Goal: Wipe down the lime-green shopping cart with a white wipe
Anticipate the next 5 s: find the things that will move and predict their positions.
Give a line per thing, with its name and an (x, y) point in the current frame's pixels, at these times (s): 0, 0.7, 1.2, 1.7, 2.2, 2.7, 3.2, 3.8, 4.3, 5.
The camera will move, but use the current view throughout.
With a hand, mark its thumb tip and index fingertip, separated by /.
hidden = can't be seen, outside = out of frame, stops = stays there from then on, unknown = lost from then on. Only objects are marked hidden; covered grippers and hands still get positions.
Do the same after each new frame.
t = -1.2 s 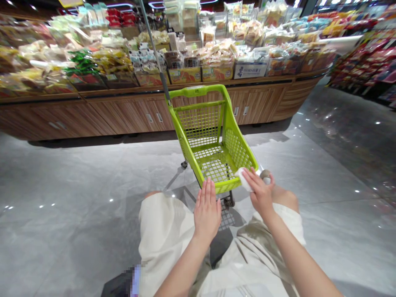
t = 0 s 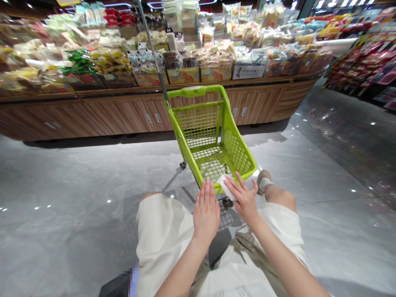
white wipe: (225, 186) (231, 183) (219, 184) (236, 179) (247, 177) (227, 186) (211, 186) (212, 186) (245, 177) (239, 179)
right hand: (239, 196)/(226, 179) (245, 193)/(232, 176) (229, 199)/(216, 181) (244, 192)/(233, 173) (255, 189)/(245, 171) (242, 196)/(228, 179) (222, 201)/(207, 183) (224, 201)/(212, 181) (251, 191)/(241, 172) (246, 192)/(235, 174)

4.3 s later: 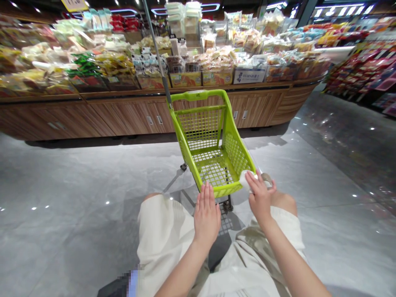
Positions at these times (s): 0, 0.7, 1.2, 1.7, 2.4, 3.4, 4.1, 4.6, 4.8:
white wipe: (246, 179) (240, 181) (247, 177) (220, 188) (236, 184) (212, 186) (213, 184) (246, 178) (216, 186)
right hand: (252, 193)/(242, 174) (247, 194)/(236, 176) (256, 191)/(245, 174) (237, 199)/(223, 183) (249, 196)/(237, 178) (222, 203)/(208, 187) (223, 203)/(209, 186) (254, 194)/(244, 175) (227, 204)/(215, 186)

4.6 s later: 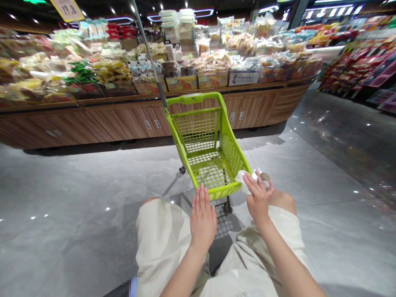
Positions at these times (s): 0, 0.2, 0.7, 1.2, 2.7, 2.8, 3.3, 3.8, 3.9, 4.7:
white wipe: (242, 179) (212, 188) (242, 179) (241, 180) (240, 181) (243, 178) (222, 187) (212, 187) (211, 188) (230, 184)
right hand: (251, 194)/(240, 176) (223, 205)/(211, 188) (257, 192)/(244, 175) (255, 191)/(242, 172) (251, 194)/(240, 175) (252, 193)/(244, 173) (240, 199)/(226, 182) (223, 204)/(208, 187) (225, 204)/(209, 187) (245, 197)/(232, 178)

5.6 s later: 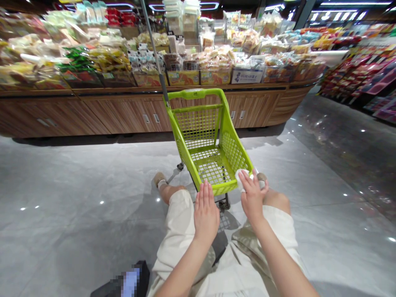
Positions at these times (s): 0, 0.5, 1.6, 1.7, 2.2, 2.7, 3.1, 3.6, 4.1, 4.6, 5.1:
white wipe: (241, 178) (246, 177) (215, 186) (228, 181) (214, 184) (223, 185) (245, 177) (218, 186) (214, 184) (240, 181) (214, 194)
right hand: (246, 193)/(237, 173) (255, 191)/(245, 172) (229, 201)/(215, 183) (244, 196)/(230, 178) (226, 204)/(212, 185) (233, 199)/(221, 180) (255, 192)/(243, 173) (233, 199)/(219, 183) (223, 200)/(210, 182) (253, 195)/(240, 174) (221, 200)/(209, 182)

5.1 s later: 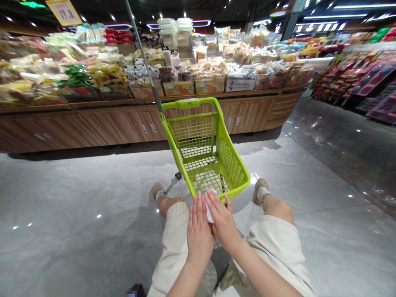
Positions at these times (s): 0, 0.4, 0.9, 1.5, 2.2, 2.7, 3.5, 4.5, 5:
white wipe: (210, 208) (243, 185) (210, 207) (220, 201) (222, 199) (245, 184) (239, 190) (212, 198) (215, 198)
right hand: (218, 214)/(204, 195) (260, 204)/(242, 182) (223, 212)/(209, 194) (232, 211)/(219, 189) (234, 210)/(220, 188) (257, 203)/(244, 178) (247, 206)/(235, 182) (229, 214)/(212, 195) (228, 214)/(216, 191)

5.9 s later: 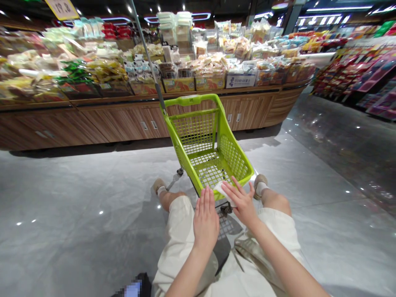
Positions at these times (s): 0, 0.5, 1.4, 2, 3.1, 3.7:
lime-green shopping cart: (206, 148) (207, 148) (204, 150) (205, 151) (225, 147) (224, 146)
white wipe: (221, 190) (217, 189) (244, 182) (227, 192) (235, 160) (204, 180)
left hand: (213, 209)/(212, 190) (213, 210)/(212, 190) (210, 211)/(209, 192) (189, 200)/(184, 181) (195, 192)/(194, 174) (200, 199)/(198, 178)
right hand: (239, 202)/(224, 184) (228, 209)/(214, 188) (256, 194)/(239, 179) (236, 198)/(223, 186) (243, 166)/(231, 154) (217, 188)/(203, 179)

